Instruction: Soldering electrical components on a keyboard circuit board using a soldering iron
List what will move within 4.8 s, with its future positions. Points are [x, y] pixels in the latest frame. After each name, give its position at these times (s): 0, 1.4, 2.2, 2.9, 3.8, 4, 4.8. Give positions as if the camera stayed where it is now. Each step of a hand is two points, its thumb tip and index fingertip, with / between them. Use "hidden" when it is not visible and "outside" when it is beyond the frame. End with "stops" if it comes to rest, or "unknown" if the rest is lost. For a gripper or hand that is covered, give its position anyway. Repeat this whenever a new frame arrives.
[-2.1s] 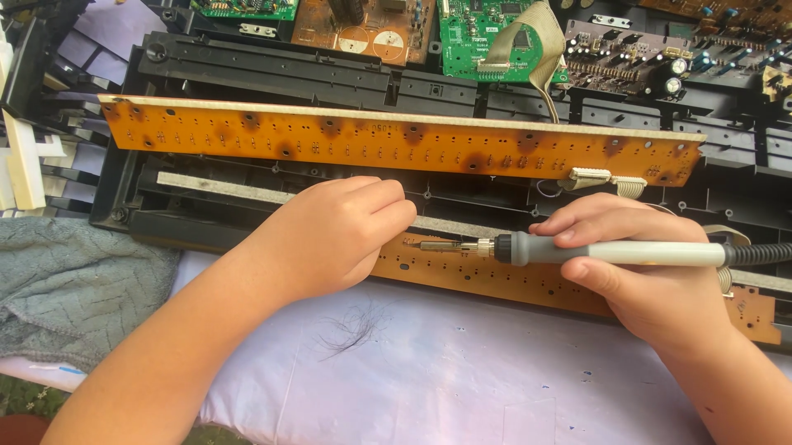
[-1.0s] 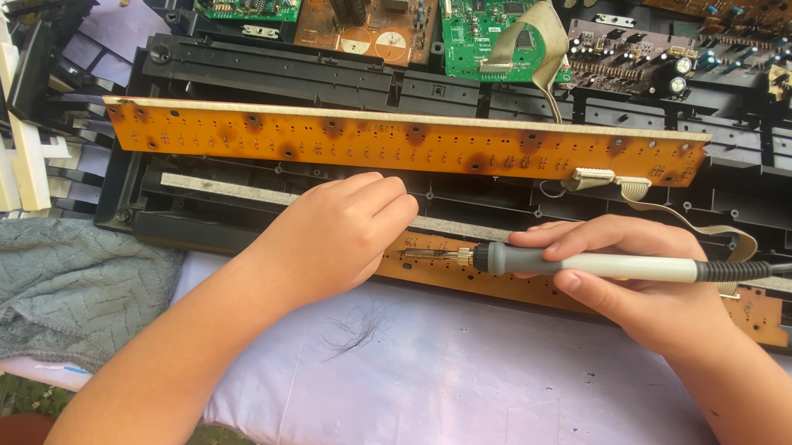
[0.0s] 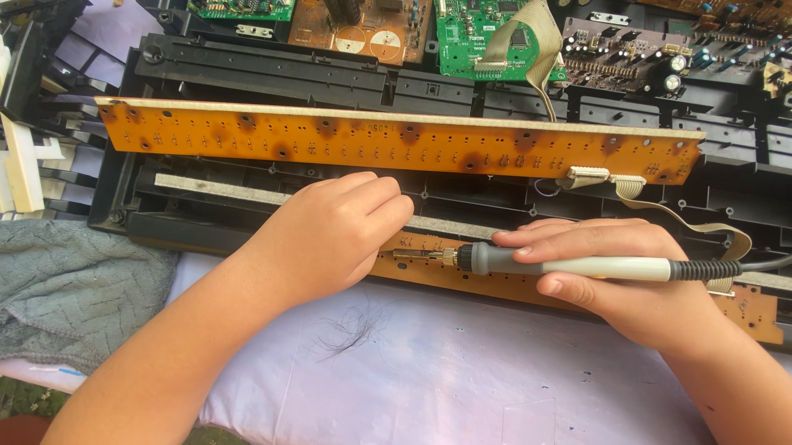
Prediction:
grey and white soldering iron: [541, 262] [561, 259] [579, 256] [598, 253] [620, 251] [631, 249] [650, 247]
right hand: [539, 287]/[519, 258] [554, 252]/[545, 258] [583, 237]/[571, 253] [615, 222]/[598, 246] [651, 208]/[624, 242] [666, 200]/[639, 242] [703, 193]/[676, 243]

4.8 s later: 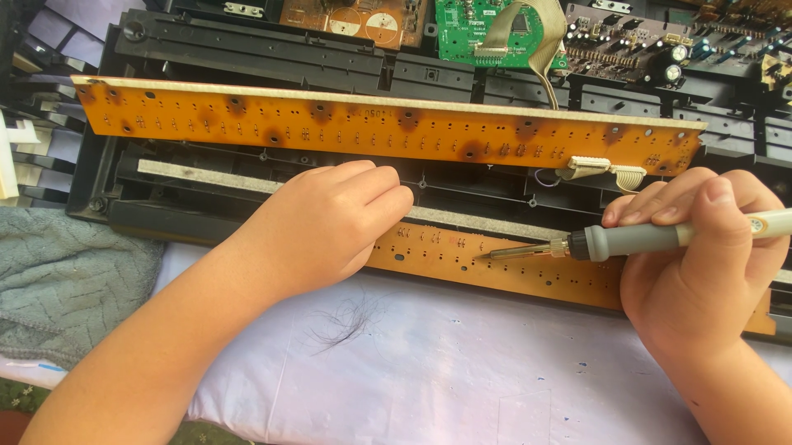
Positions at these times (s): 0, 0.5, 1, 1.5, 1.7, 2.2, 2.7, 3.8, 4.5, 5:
grey and white soldering iron: [653, 237] [657, 239] [663, 238] [673, 243] [676, 245] [690, 244] [695, 244] [712, 244] [715, 245] [725, 246]
right hand: [709, 182]/[679, 234] [709, 185]/[686, 236] [714, 184]/[685, 234] [732, 191]/[703, 238] [737, 193]/[706, 239] [756, 188]/[723, 238] [765, 187]/[728, 236] outside/[742, 236] outside/[747, 235] outside/[758, 234]

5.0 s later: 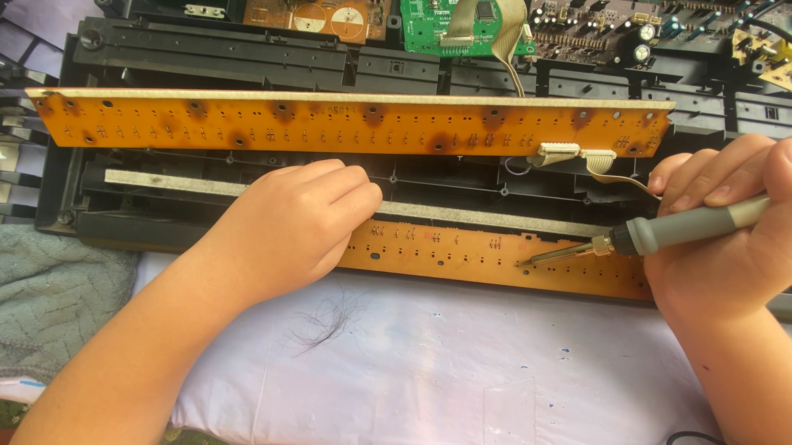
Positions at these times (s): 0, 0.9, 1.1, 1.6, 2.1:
grey and white soldering iron: [695, 225] [717, 230] [726, 229] [733, 224] [745, 223]
right hand: [783, 153]/[726, 211] outside/[751, 215] outside/[764, 211] outside/[774, 205] outside/[782, 205]

